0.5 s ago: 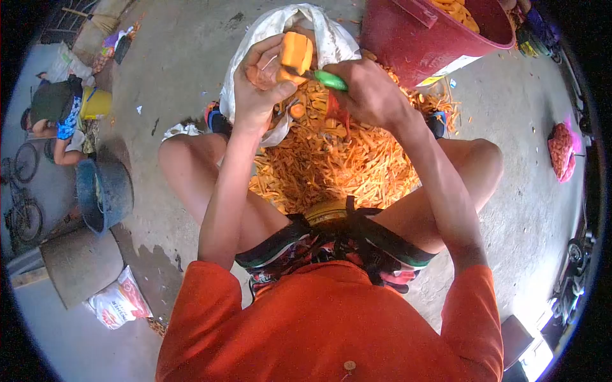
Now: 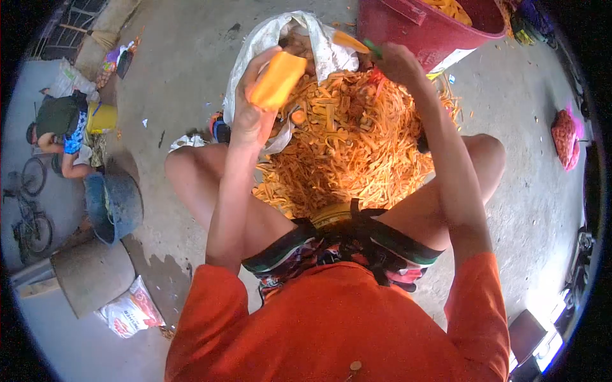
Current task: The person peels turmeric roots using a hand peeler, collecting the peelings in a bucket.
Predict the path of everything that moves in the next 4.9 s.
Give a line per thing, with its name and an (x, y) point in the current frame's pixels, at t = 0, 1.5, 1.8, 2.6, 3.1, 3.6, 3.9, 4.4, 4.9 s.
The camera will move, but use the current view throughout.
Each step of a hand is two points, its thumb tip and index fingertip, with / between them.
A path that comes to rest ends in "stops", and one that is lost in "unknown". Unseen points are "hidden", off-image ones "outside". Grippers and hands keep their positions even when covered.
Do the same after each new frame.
peeled orange carrot-like root: (277, 80) (291, 95) (295, 98) (302, 97) (301, 83) (299, 76) (300, 84) (294, 78) (305, 103)
green-handled knife: (367, 47) (393, 17) (399, 18) (379, 22) (379, 27) (375, 20) (381, 23) (370, 23) (388, 21)
orange-red plastic hand peeler: (377, 78) (350, 42) (355, 40) (338, 56) (327, 72) (323, 65) (334, 60) (318, 74) (350, 46)
left hand: (256, 105)/(277, 50) (289, 130)/(300, 64) (287, 137)/(303, 65) (302, 136)/(301, 63) (314, 129)/(297, 58) (313, 107)/(290, 43) (303, 105)/(282, 53) (316, 122)/(283, 40) (312, 146)/(301, 66)
right hand: (373, 59)/(377, 54) (351, 46)/(348, 33) (352, 43)/(350, 31) (339, 62)/(330, 43) (332, 72)/(325, 52) (329, 63)/(325, 42) (336, 60)/(327, 41) (327, 70)/(323, 49) (351, 48)/(341, 30)

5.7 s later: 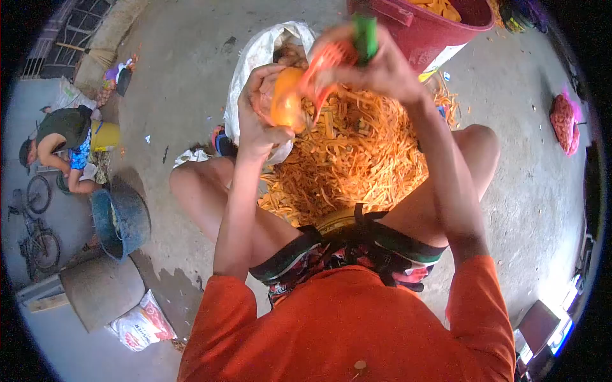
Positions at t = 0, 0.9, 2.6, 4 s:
peeled orange carrot-like root: (287, 97) (288, 84) (428, 14) hidden
green-handled knife: (364, 29) (361, 30) (341, 91) (374, 72)
orange-red plastic hand peeler: (323, 72) (312, 79) (368, 125) (388, 106)
left hand: (292, 139)/(284, 65) (272, 110)/(291, 68) (430, 34)/(414, 6) (280, 88)/(266, 82)
right hand: (321, 76)/(316, 55) (315, 73)/(312, 53) (359, 110)/(358, 92) (382, 88)/(385, 73)

